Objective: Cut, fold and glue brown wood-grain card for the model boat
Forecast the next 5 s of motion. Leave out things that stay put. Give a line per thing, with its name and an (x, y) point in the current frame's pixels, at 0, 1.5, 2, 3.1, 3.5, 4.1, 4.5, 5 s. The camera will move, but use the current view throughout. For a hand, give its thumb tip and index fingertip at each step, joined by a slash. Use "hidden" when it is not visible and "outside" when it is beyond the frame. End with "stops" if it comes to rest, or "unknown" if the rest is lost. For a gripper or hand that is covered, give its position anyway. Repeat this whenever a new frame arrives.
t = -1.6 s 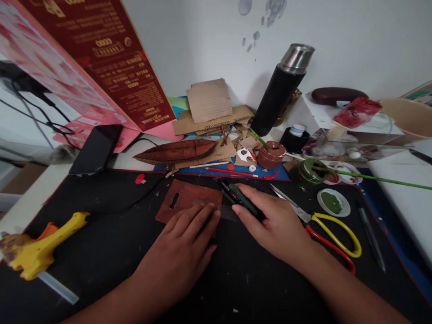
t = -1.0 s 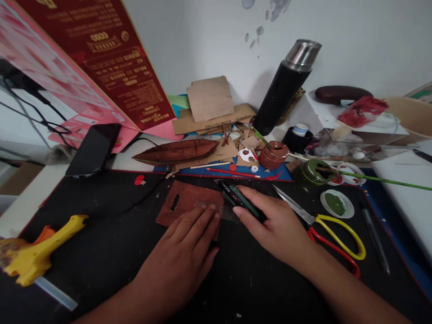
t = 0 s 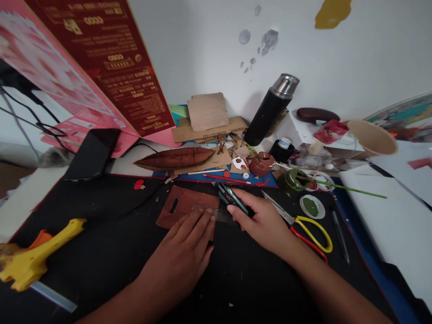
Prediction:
green and black craft knife: (234, 201) (227, 213) (225, 211) (230, 212) (228, 211) stops
right hand: (230, 205)/(222, 192) (233, 219)/(225, 208) (235, 213)/(223, 204) (234, 216)/(229, 207) (231, 217)/(226, 206) (233, 214)/(225, 207) (236, 210)/(225, 206) (240, 212)/(226, 205)

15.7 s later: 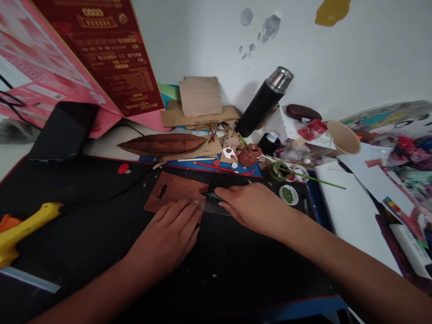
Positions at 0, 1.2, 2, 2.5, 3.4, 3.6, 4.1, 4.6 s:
brown wood-grain card: (176, 196) (176, 197) (183, 207) (180, 204) (175, 197) (177, 198) (181, 199) (176, 198)
green and black craft knife: (217, 197) (214, 198) (226, 208) (227, 204) (237, 213) (238, 211) (234, 208) (218, 205)
clear plastic ruler: (206, 207) (206, 207) (200, 221) stops
left hand: (198, 225)/(203, 210) (196, 224)/(202, 209) (182, 231)/(196, 192) (165, 214)/(185, 186) (172, 213)/(173, 184) (167, 217)/(169, 185) (175, 209)/(171, 191) (186, 218)/(192, 205)
right hand: (222, 204)/(217, 194) (219, 201)/(212, 193) (226, 216)/(218, 199) (228, 211)/(221, 195) (236, 219)/(229, 204) (238, 217)/(229, 202) (235, 216)/(227, 203) (217, 211)/(209, 198)

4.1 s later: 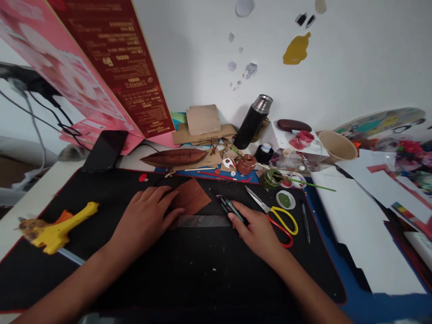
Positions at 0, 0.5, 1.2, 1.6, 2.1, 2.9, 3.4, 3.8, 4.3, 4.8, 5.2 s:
green and black craft knife: (231, 209) (217, 206) (208, 198) (207, 198) (206, 198) (202, 197) (208, 201) (216, 203) (212, 201) stops
left hand: (181, 208)/(178, 194) (190, 216)/(196, 207) (189, 215)/(194, 205) (189, 216)/(194, 204) (189, 215)/(194, 203) (189, 214)/(194, 201) (188, 214)/(193, 203) (190, 215)/(200, 204) stops
right hand: (231, 215)/(225, 205) (215, 210)/(209, 200) (207, 202)/(205, 195) (206, 202)/(205, 196) (206, 202)/(205, 196) (206, 202)/(205, 197) (211, 207)/(213, 202) (218, 208)/(219, 202) (215, 208)/(216, 202) (215, 206)/(216, 203) (215, 207)/(218, 205)

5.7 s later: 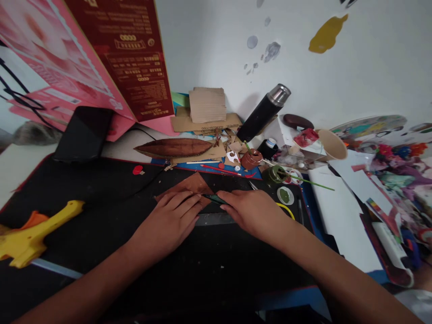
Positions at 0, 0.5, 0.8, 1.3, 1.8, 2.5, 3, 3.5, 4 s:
brown wood-grain card: (185, 196) (190, 196) (190, 199) (190, 204) (190, 203) (190, 202) (190, 201) (190, 201) (194, 205)
green and black craft knife: (217, 199) (218, 193) (220, 195) (222, 203) (219, 199) (218, 200) (216, 199) (218, 200) (225, 189)
left hand: (196, 216)/(206, 205) (198, 217)/(200, 199) (192, 209)/(197, 194) (199, 222)/(199, 207) (204, 225)/(210, 206) (203, 224)/(210, 205) (203, 224)/(210, 206) (203, 224)/(210, 206) (196, 203)/(203, 198)
right hand: (224, 206)/(219, 197) (222, 200)/(216, 192) (225, 202)/(219, 194) (225, 211)/(220, 201) (223, 207)/(218, 196) (223, 207)/(219, 199) (222, 207)/(219, 200) (223, 207)/(218, 199) (224, 194)/(220, 182)

